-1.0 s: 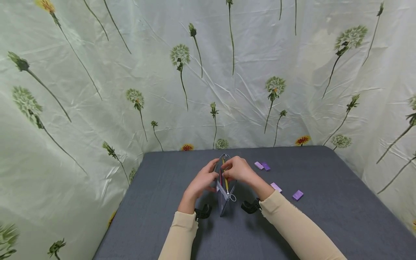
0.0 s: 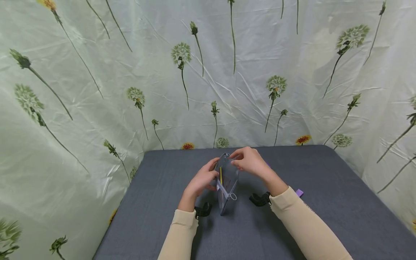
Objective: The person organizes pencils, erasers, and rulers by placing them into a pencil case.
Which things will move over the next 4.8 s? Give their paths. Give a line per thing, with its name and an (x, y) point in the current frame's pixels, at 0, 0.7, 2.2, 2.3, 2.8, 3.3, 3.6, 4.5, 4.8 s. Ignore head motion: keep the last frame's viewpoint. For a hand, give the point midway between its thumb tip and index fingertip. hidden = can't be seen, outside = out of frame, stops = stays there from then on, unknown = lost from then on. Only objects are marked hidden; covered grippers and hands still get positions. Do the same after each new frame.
dark purple eraser: (299, 193) (299, 193) (299, 193) (297, 194) (297, 195) (295, 195) (291, 192) (269, 178) (261, 173)
right hand: (229, 162) (249, 169) (292, 196) (294, 196) (293, 196) (292, 199) (289, 194) (268, 182) (259, 177)

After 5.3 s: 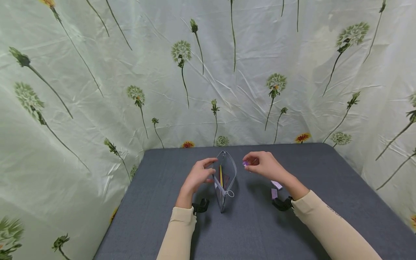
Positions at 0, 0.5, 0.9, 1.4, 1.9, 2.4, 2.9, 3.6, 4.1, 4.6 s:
dark purple eraser: (246, 163) (234, 156) (229, 153) (225, 153) (221, 173) stops
right hand: (242, 166) (230, 158) (225, 155) (221, 155) (222, 156) (230, 158) (241, 167) (260, 181) (267, 191) (271, 197)

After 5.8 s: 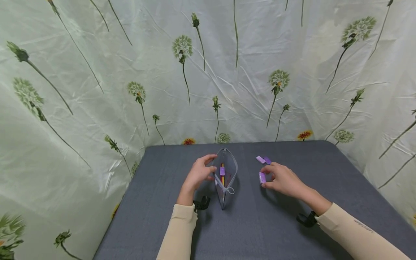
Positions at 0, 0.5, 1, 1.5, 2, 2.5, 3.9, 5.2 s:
light purple eraser: (263, 177) (250, 168) (238, 162) (227, 162) (225, 163) (223, 180) stops
right hand: (260, 181) (247, 171) (235, 165) (224, 166) (222, 166) (224, 165) (260, 174) (278, 181)

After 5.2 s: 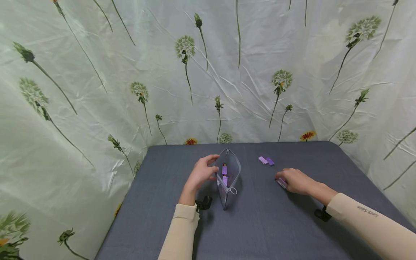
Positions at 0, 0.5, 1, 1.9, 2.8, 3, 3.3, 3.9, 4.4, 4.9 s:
pale lilac eraser: (281, 183) (280, 182) (276, 181) (257, 172) (231, 173) (229, 175) (225, 180) (223, 187) stops
right hand: (280, 182) (278, 185) (273, 183) (254, 174) (226, 176) (224, 178) (224, 179) (233, 164) (245, 151) (254, 148)

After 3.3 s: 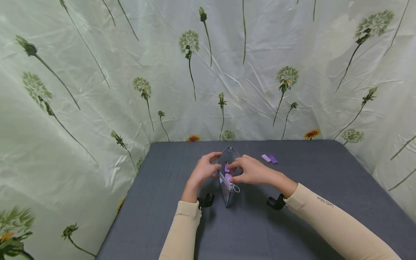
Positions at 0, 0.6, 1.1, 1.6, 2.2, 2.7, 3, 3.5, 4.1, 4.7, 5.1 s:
pale lilac eraser: (266, 157) (266, 157) (266, 157) (266, 157) (264, 156) (261, 158) (259, 159) (257, 157) (250, 153) (239, 156) (233, 159)
right hand: (227, 177) (236, 162) (248, 149) (258, 147) (264, 155) (259, 158) (257, 160) (255, 159) (246, 152) (234, 155) (229, 159)

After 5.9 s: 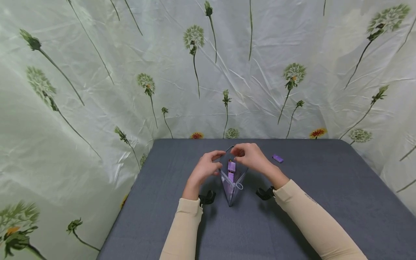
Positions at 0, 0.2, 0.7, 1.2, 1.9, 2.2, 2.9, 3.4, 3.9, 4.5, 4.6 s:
dark purple eraser: (278, 158) (278, 158) (278, 158) (278, 158) (278, 158) (276, 157) (276, 158) (277, 159) (276, 156) (269, 154) (267, 154)
right hand: (231, 157) (235, 152) (257, 140) (268, 144) (273, 153) (274, 155) (273, 159) (274, 159) (273, 156) (265, 154) (263, 154)

